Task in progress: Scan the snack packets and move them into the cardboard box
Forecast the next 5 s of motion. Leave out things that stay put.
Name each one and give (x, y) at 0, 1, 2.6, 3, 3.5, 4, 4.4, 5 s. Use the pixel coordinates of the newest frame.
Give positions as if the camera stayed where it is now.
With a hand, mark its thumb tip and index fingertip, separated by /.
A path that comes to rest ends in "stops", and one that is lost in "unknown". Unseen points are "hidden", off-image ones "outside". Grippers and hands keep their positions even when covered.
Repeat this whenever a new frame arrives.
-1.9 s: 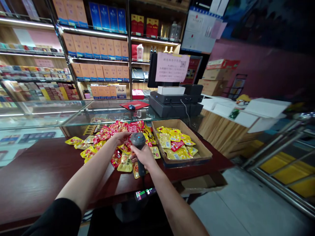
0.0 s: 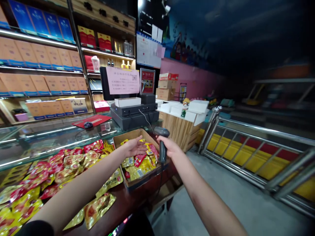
dark gray barcode scanner: (162, 140) hidden (96, 157) (80, 182) (78, 188) (82, 183) (113, 153) (130, 140)
red snack packet: hidden hidden (95, 169) (83, 155) (84, 156) (96, 152) (106, 149) (122, 145)
left hand: (143, 135)/(148, 142) (29, 198)/(37, 196) (89, 177)/(88, 173) (81, 158)/(73, 160) (79, 157)/(77, 157) unknown

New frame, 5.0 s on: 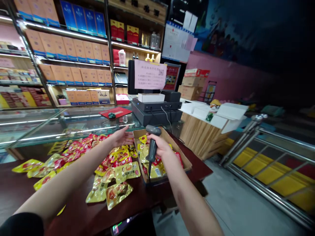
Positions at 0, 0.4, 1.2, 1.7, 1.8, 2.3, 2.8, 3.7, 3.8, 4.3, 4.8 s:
dark gray barcode scanner: (153, 138) (112, 158) (103, 160) (116, 150) (114, 149) (112, 151) (101, 159) (106, 154) (115, 150) (162, 144) (149, 139)
red snack packet: (142, 140) (151, 140) stops
yellow snack packet: hidden hidden (96, 163) (103, 159) (105, 158) (101, 148) (99, 132) (103, 135) (106, 141) (150, 139) hidden
left hand: (129, 126)/(134, 133) (83, 148)/(92, 153) (95, 159)/(93, 162) (105, 162)/(103, 157) (107, 162)/(106, 156) (100, 147)/(101, 148) (101, 132)/(100, 132) (104, 136)/(105, 135) (106, 139)/(107, 138) (147, 134)/(151, 137) (123, 134)/(127, 136)
right hand: (147, 137)/(147, 135) (104, 158)/(105, 155) (96, 162)/(96, 160) (108, 153)/(109, 149) (107, 152)/(107, 148) (107, 151)/(107, 147) (91, 161)/(93, 165) (97, 156)/(99, 155) (106, 152)/(108, 148) (154, 140)/(155, 138) (143, 138)/(144, 135)

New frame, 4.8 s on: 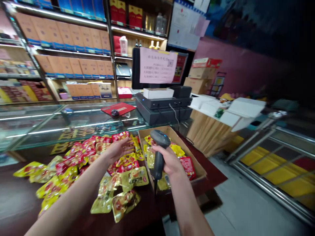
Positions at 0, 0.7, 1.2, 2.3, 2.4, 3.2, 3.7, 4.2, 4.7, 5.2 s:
dark gray barcode scanner: (160, 147) (102, 171) (101, 171) (115, 162) (114, 165) (112, 171) (126, 164) (176, 164) (188, 160) (124, 163)
red snack packet: (88, 172) (88, 172) (89, 172) (104, 147) (108, 144) (111, 152) (112, 159) (158, 156) (171, 162) (183, 169)
left hand: (129, 138)/(133, 140) (72, 170)/(77, 164) (87, 180)/(88, 172) (104, 148)/(100, 149) (108, 145)/(104, 146) unknown
right hand: (153, 146)/(153, 141) (93, 173)/(95, 169) (93, 171)/(96, 168) (106, 165)/(107, 162) (104, 169)/(106, 167) (102, 173)/(105, 175) (117, 165)/(120, 160) (169, 162)/(168, 157) (180, 158)/(178, 152) (117, 163)/(119, 158)

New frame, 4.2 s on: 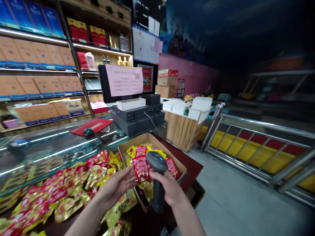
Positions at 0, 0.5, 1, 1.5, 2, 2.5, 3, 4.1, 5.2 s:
dark gray barcode scanner: (157, 172) (167, 164) (102, 191) (83, 200) (75, 208) (81, 207) (83, 212) (78, 218) (141, 146)
red snack packet: (141, 168) (157, 168) (171, 168) stops
gold foil snack packet: (70, 206) (70, 206) (70, 206) (70, 206) (70, 210) (73, 212) (78, 200) (77, 182) hidden
left hand: (130, 168)/(137, 167) (135, 163)/(140, 161) (40, 215)/(52, 205) (49, 217)/(53, 205) (67, 221)/(64, 207) (62, 211)/(65, 213) (68, 203)/(71, 198) (68, 181)/(67, 179) (120, 142)/(124, 146)
right hand: (150, 172)/(149, 167) (160, 164)/(158, 158) (92, 195)/(95, 187) (71, 206)/(76, 201) (61, 216)/(66, 208) (68, 216)/(70, 207) (67, 225)/(71, 218) (64, 228)/(70, 230) (136, 145)/(134, 144)

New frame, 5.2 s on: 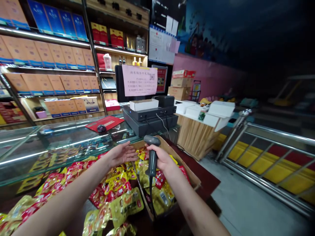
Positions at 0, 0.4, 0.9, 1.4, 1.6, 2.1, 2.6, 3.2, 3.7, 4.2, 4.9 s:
dark gray barcode scanner: (152, 149) (132, 157) (73, 211) (72, 219) (78, 214) (91, 200) (100, 191) (86, 205) (96, 196) (136, 162) (143, 148)
yellow snack packet: outside outside outside (59, 229) (67, 222) (80, 205) (86, 184) (86, 185) (88, 188) (123, 164) hidden
left hand: (131, 142)/(135, 146) (100, 153)/(106, 157) (16, 224)/(34, 216) (38, 231)/(49, 222) (59, 217)/(66, 213) (76, 202)/(77, 196) (82, 185)/(82, 182) (87, 184)/(83, 186) (85, 188)/(85, 186) (117, 155)/(122, 158) (125, 145)/(127, 146)
right hand: (147, 148)/(145, 146) (125, 158)/(124, 153) (62, 217)/(63, 210) (59, 227)/(62, 220) (65, 221)/(70, 213) (81, 206)/(83, 196) (88, 198)/(90, 191) (73, 212)/(76, 219) (84, 203)/(87, 196) (130, 162)/(129, 160) (138, 147)/(137, 145)

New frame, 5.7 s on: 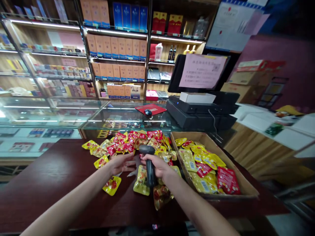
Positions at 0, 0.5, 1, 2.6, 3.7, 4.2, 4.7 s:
dark gray barcode scanner: (148, 158) (148, 167) (148, 160) (141, 149) (146, 160) (155, 152) (192, 147)
pale gold snack packet: (142, 181) (139, 184) (134, 161) (127, 148) (137, 142) (141, 150) hidden
left hand: (133, 153)/(134, 156) (143, 168)/(139, 163) (130, 151)/(128, 148) (128, 145)/(126, 143) (138, 138)/(135, 137) (142, 145)/(140, 144) unknown
right hand: (143, 158)/(142, 157) (142, 168)/(142, 166) (143, 161)/(141, 157) (137, 150)/(135, 146) (140, 163)/(141, 164) (150, 153)/(149, 149) (186, 145)/(184, 142)

